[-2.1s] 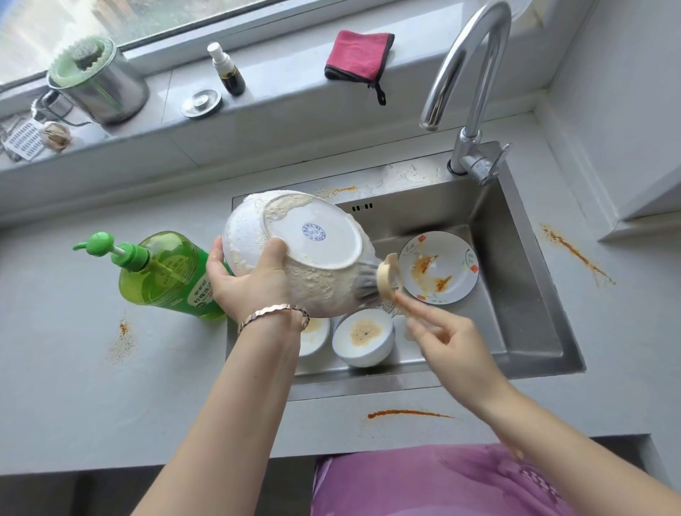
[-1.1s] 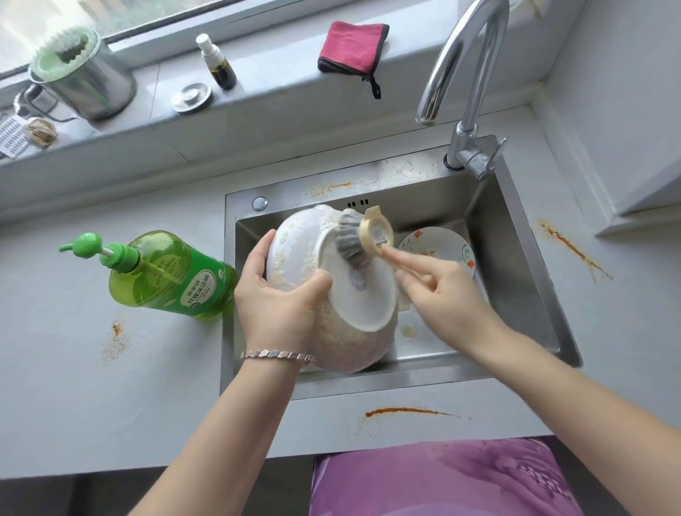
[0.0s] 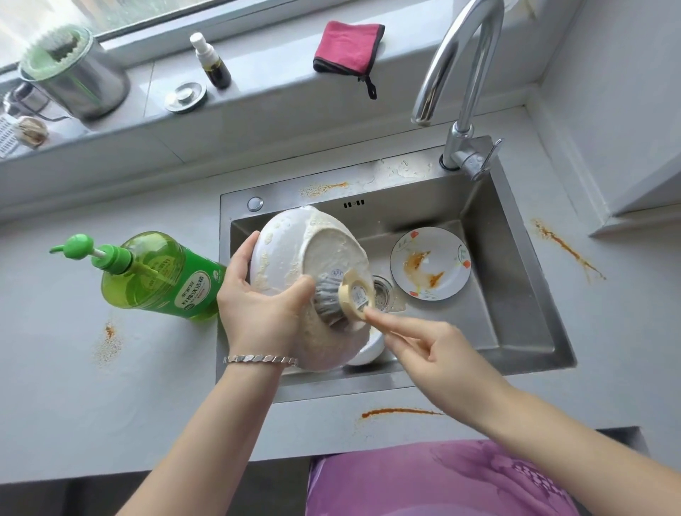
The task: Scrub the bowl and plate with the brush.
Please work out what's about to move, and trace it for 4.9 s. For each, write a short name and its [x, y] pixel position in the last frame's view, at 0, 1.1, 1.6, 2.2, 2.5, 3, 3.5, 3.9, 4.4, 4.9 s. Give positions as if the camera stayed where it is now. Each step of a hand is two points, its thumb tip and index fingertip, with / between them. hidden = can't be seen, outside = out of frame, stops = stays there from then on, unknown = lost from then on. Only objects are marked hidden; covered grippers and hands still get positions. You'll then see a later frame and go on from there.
white floral plate with blue rim: [313, 285] [483, 304] [468, 316] [460, 290] [460, 237] [447, 203] [452, 197] [463, 220] [420, 246] [415, 258]
white floral plate with sauce stain: [430, 263] [430, 263] [430, 263] [430, 263] [430, 263] [423, 257] [432, 258] [427, 263] [345, 248] [339, 255]
long-handled beige dish brush: [353, 297] [540, 283] [524, 290] [483, 279] [509, 242] [503, 209] [516, 212] [531, 228] [479, 239] [468, 250]
left hand: [310, 274]/[264, 230] [451, 328]/[458, 303] [444, 344]/[444, 325] [447, 324]/[445, 319] [444, 275]/[436, 271] [393, 264]/[386, 257] [399, 273]/[401, 267] [395, 279]/[397, 273] [314, 284]/[321, 264] [313, 288]/[312, 273]
right hand: [379, 335]/[351, 324] [557, 313]/[540, 291] [540, 317]/[528, 296] [454, 289]/[463, 303] [481, 279]/[484, 271] [491, 252]/[487, 231] [490, 251]/[492, 235] [513, 277]/[506, 252] [470, 278]/[462, 263] [463, 280]/[458, 265]

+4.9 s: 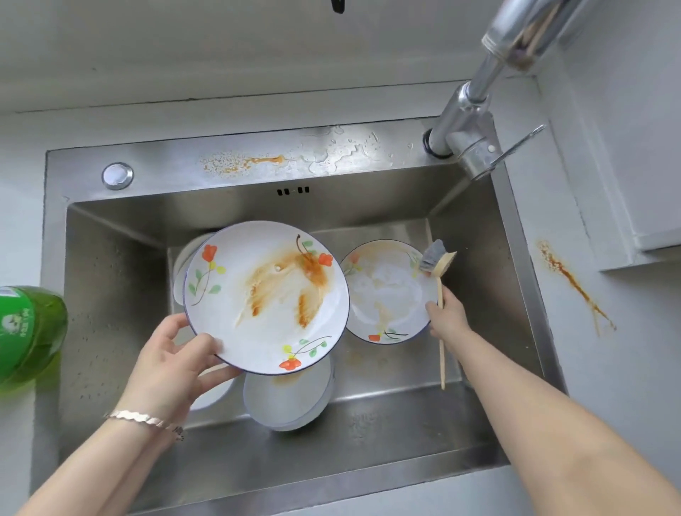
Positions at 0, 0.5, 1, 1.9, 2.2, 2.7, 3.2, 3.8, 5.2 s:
white floral plate with blue rim: [385, 291] [406, 307] stops
white floral plate with sauce stain: [266, 297] [281, 313] [318, 357] [309, 427] [305, 434] [343, 494] [334, 496] [321, 509] [245, 453]
long-handled beige dish brush: [441, 264] [432, 257] [386, 326] [302, 507] [320, 483] [336, 366] outside [223, 492] outside
left hand: [218, 342]/[220, 314] [236, 358]/[239, 326] [246, 474]/[243, 353] outside/[223, 404] outside/[221, 411] outside/[259, 462] outside/[248, 469] outside/[245, 487] outside/[137, 451]
right hand: [432, 305]/[426, 282] [436, 292]/[434, 269] [451, 353]/[394, 316] outside outside/[340, 513] [406, 420]/[362, 386] outside outside/[263, 514] outside

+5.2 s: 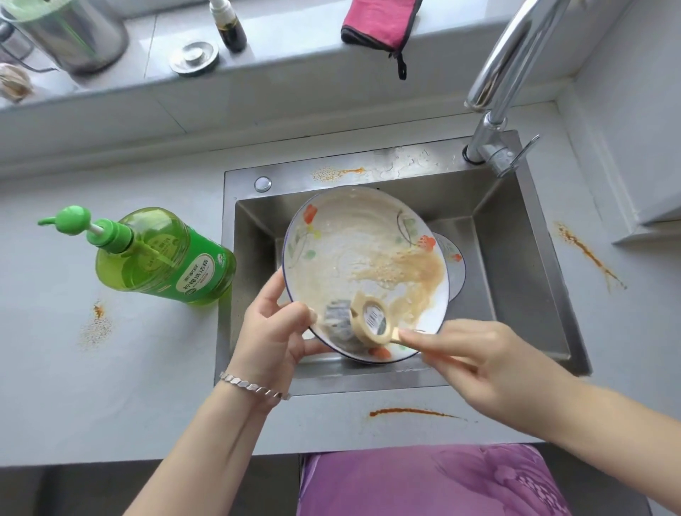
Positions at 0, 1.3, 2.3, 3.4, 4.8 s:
white floral plate with sauce stain: [365, 273] [354, 285] [429, 301] [412, 297] [363, 330]
long-handled beige dish brush: [368, 320] [471, 260] [508, 234] [459, 239] [394, 263]
left hand: [316, 325]/[326, 265] [319, 333]/[310, 279] [381, 333]/[370, 336] [386, 331]/[413, 282] [375, 329]/[356, 264]
right hand: [420, 358]/[388, 335] [461, 304]/[466, 286] [501, 309]/[499, 286] [452, 245]/[447, 273] [424, 307]/[394, 272]

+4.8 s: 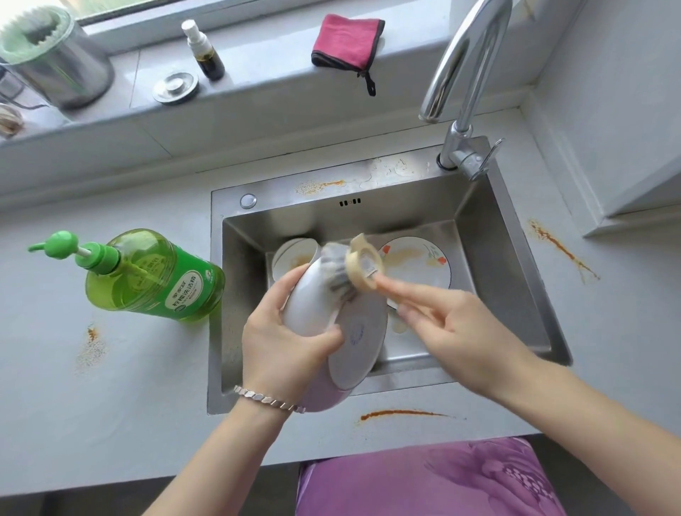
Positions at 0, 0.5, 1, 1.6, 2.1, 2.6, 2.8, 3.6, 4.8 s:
white floral plate with sauce stain: [335, 330] [330, 310] [327, 280] [376, 321] [368, 352] [339, 345] [336, 355] [326, 341] [282, 265]
long-handled beige dish brush: [360, 265] [397, 248] [426, 275] [432, 236] [405, 259] [388, 252] [338, 265] [368, 257] [339, 305]
left hand: [347, 328]/[325, 269] [340, 311]/[305, 255] [326, 283]/[269, 245] [350, 314]/[325, 252] [346, 340]/[322, 276] [330, 337]/[300, 276] [333, 339]/[309, 276] [325, 327]/[301, 264] [265, 251]/[199, 235]
right hand: [390, 305]/[359, 274] [413, 283]/[394, 251] [400, 303]/[412, 279] [427, 307]/[424, 240] [402, 314]/[399, 264] [414, 274]/[394, 254] [382, 289]/[351, 269] [395, 279]/[370, 263] [372, 351]/[343, 316]

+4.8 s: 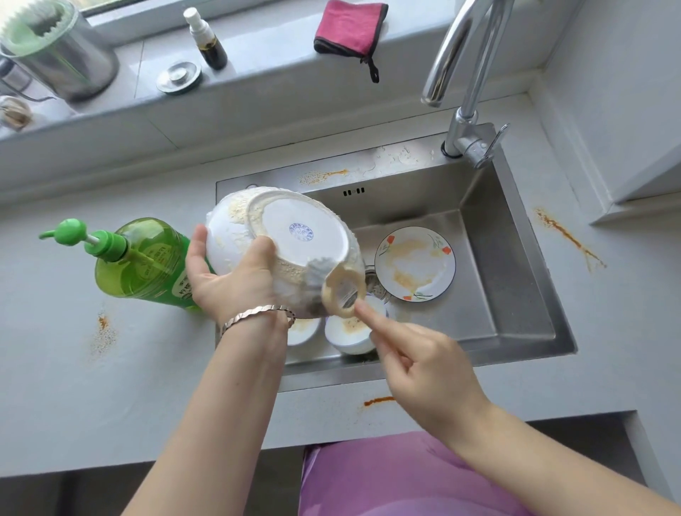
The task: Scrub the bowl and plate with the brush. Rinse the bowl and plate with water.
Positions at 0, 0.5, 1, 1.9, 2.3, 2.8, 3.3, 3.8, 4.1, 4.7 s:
white floral plate with sauce stain: [285, 250] [291, 254] [306, 269] [329, 300] [329, 309] [334, 291] [349, 248] [354, 214] [362, 215] [343, 232]
long-handled beige dish brush: [340, 289] [382, 271] [377, 286] [368, 246] [346, 259] [413, 259] [470, 180] [469, 127] [470, 131] [467, 146]
left hand: [268, 236]/[203, 220] [272, 239]/[207, 220] [297, 255]/[243, 214] [322, 286]/[289, 228] [325, 294]/[302, 238] [339, 279]/[312, 224] [346, 227]/[320, 179] [350, 196]/[326, 149] [357, 197]/[335, 150] [339, 213]/[312, 165]
right hand: [373, 334]/[345, 299] [401, 306]/[382, 278] [406, 316]/[383, 294] [397, 277]/[369, 251] [382, 294]/[349, 272] [438, 280]/[417, 260] [502, 181]/[487, 167] [504, 127]/[498, 134] [508, 130]/[506, 140] [484, 162]/[481, 140]

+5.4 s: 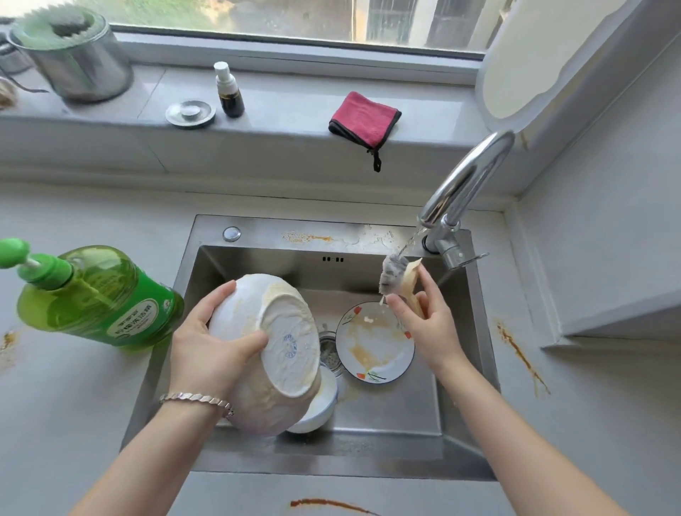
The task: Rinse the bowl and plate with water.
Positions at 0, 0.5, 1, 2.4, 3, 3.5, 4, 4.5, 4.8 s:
white floral plate with sauce stain: [265, 352] [264, 357] [271, 349] [266, 349] [266, 352] [270, 355] [311, 363] [341, 348] [343, 337]
long-handled beige dish brush: [405, 279] [397, 271] [396, 266] [386, 266] [393, 268] [396, 276] [445, 345] [521, 301] [522, 295]
left hand: [265, 330]/[242, 277] [265, 333]/[243, 281] [272, 327]/[251, 275] [267, 325]/[244, 275] [269, 327]/[246, 277] [273, 331]/[249, 279] [316, 338]/[297, 287] [347, 324]/[333, 272] [347, 315]/[333, 265]
right hand: [388, 295]/[406, 262] [382, 280]/[394, 258] [377, 264]/[392, 264] [365, 258]/[373, 252] [364, 295]/[376, 269] [366, 288]/[385, 266] [430, 353]/[440, 331] [507, 298]/[515, 301] [516, 294]/[525, 292]

